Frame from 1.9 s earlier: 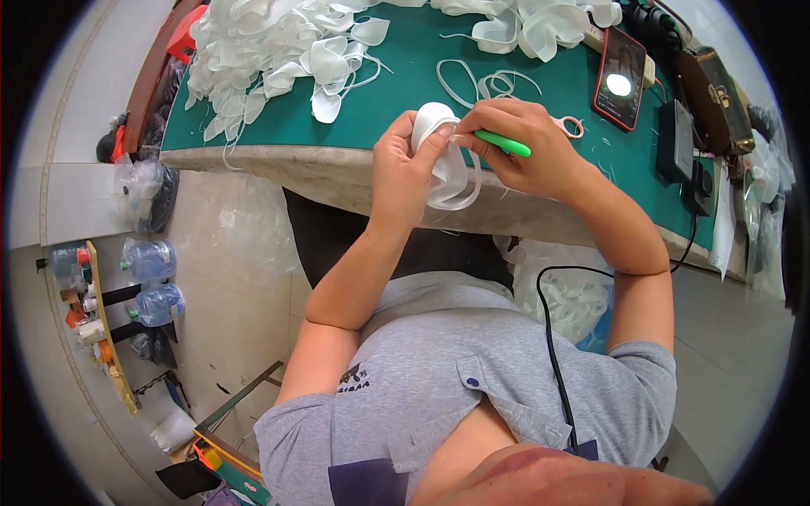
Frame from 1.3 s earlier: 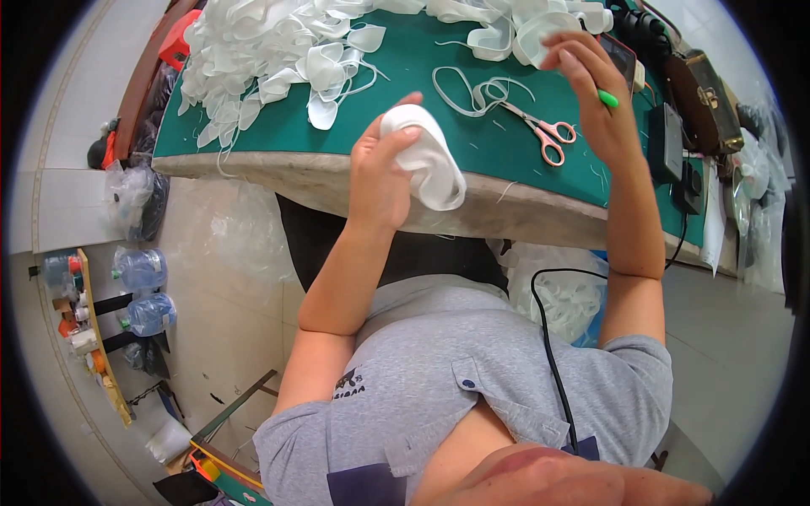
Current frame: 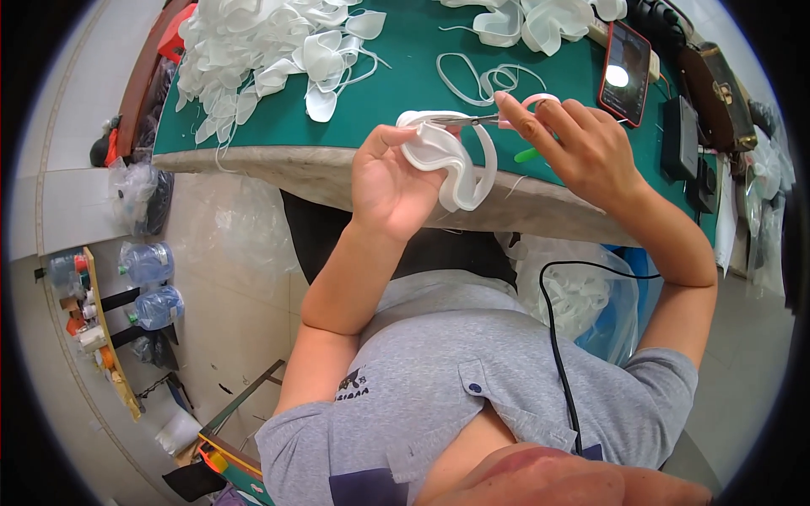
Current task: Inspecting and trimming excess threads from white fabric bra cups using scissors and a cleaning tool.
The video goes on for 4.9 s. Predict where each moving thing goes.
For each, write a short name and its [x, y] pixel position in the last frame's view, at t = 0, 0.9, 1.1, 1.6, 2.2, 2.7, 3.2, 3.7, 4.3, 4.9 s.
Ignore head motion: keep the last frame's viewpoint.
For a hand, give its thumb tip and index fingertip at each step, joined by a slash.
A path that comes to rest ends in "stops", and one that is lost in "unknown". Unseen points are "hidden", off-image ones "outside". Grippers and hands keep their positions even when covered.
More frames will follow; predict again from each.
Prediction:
green-handled pick tool: [529, 154] [534, 162] [529, 160] [540, 155] [541, 158] [556, 108] [462, 95] [474, 103] [500, 66] [471, 127]
pink-handled scissors: [487, 120] [492, 119] [485, 117] [491, 120] [492, 120] [510, 88] [539, 122] stops
white fabric bra cup: [445, 158] [454, 162] [454, 160] [456, 168] [459, 172] [449, 162] [449, 160] [456, 167] [479, 139] [440, 151]
left hand: [401, 127]/[431, 113] [407, 141]/[439, 124] [406, 142]/[441, 123] [407, 144]/[445, 129] [412, 148]/[452, 134] [414, 138]/[442, 124] [447, 124]/[453, 115] [455, 154]/[452, 140] [444, 129]/[459, 114] [426, 124]/[427, 126]
right hand: [531, 127]/[501, 93] [533, 115]/[500, 90] [535, 107]/[493, 88] [535, 108]/[499, 86] [534, 107]/[498, 89] [546, 102]/[533, 78] [453, 108]/[457, 104] [454, 129]/[473, 137] [480, 76]/[474, 92] [450, 155]/[461, 142]

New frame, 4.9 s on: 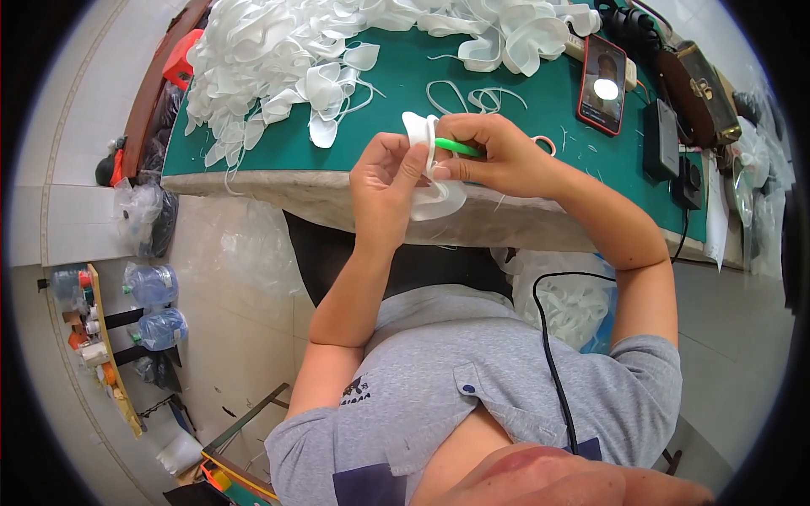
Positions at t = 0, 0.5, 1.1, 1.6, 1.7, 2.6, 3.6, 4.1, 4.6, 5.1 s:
green-handled pick tool: [457, 148] [502, 251] [416, 59] [531, 149] [544, 162] [641, 294] [694, 178] [679, 211] [662, 201] [624, 175]
pink-handled scissors: [542, 144] [542, 144] [542, 144] [542, 144] [542, 144] [542, 144] [674, 178] [664, 206] [646, 198] [612, 176]
white fabric bra cup: [430, 171] [399, 176] [352, 170] [596, 181] [644, 200] hidden hidden hidden hidden hidden
thin white fabric strip: [475, 97] [475, 97] [475, 97] [475, 97] [475, 97] [522, 102] [405, 58] stops
pile of white fabric scraps: [270, 66] [270, 66] [270, 66] [270, 66] [270, 66] [270, 66] [270, 66] [283, 46] [267, 58] [267, 58]
white fabric offcut: hidden [461, 236] [408, 114] hidden hidden hidden hidden hidden hidden hidden
left hand: [417, 147]/[418, 149] [340, 136]/[353, 137] [316, 144]/[335, 143] [463, 169]/[464, 128] [455, 153]/[461, 112] [496, 120]/[513, 98] [593, 217]/[609, 176] [320, 92]/[304, 69] [555, 170]/[556, 125] [542, 158]/[552, 122]
right hand: [439, 174]/[449, 163] [510, 276]/[507, 265] [425, 107]/[417, 92] [605, 243]/[593, 164] [644, 258]/[646, 169] [622, 306]/[626, 303] [663, 178]/[670, 158] [658, 213]/[662, 200] [647, 205]/[649, 197] [615, 183]/[621, 179]

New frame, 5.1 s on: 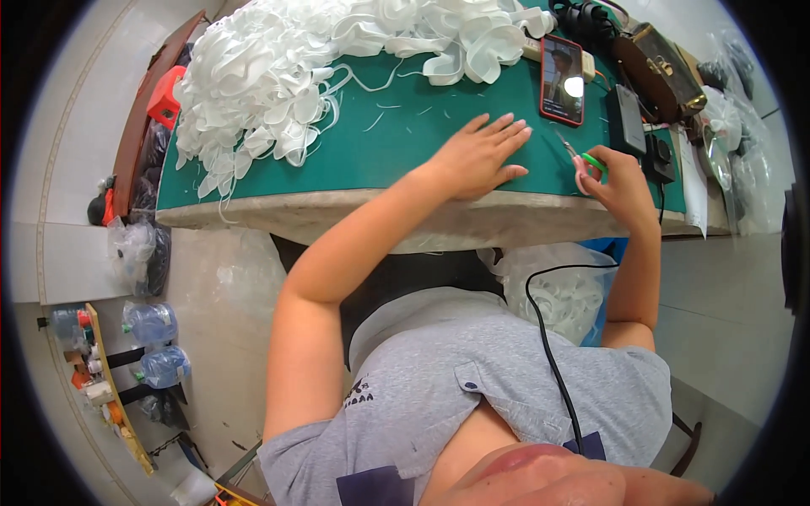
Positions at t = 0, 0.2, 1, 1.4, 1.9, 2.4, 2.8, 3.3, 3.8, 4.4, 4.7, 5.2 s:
green-handled pick tool: [594, 162] [573, 132] [474, 24] outside [405, 48] outside [432, 13] [460, 68] [543, 103] [507, 168] [497, 120] [453, 153]
white fabric bra cup: hidden hidden hidden [466, 25] [445, 26] outside [413, 67] [410, 143] [415, 161] [401, 176] [416, 206] [413, 181]
thin white fabric strip: [376, 82] [376, 82] [333, 89] hidden hidden hidden hidden hidden hidden hidden hidden hidden
pile of white fabric scraps: [253, 94] [253, 94] [253, 94] [244, 85] [242, 93] [239, 87] [236, 95] [225, 110] stops
left hand: [513, 158]/[518, 124] [510, 138]/[505, 97] [405, 101]/[410, 75] [326, 96]/[325, 76] [372, 131]/[373, 101] [224, 112]/[236, 98] [193, 114]/[191, 95] [385, 147]/[397, 125] [379, 160]/[391, 147] [378, 170]/[390, 152] [374, 190]/[399, 165] [392, 167]/[381, 127]
right hand: [586, 171]/[592, 166] [567, 140]/[570, 123] [464, 25]/[468, 19] [472, 8]/[483, 6] [406, 56]/[413, 44] outside [423, 17]/[413, 32] [433, 78]/[431, 82] [506, 105]/[495, 133] [473, 154]/[445, 170] [468, 105]/[444, 139] [425, 137]/[438, 146]

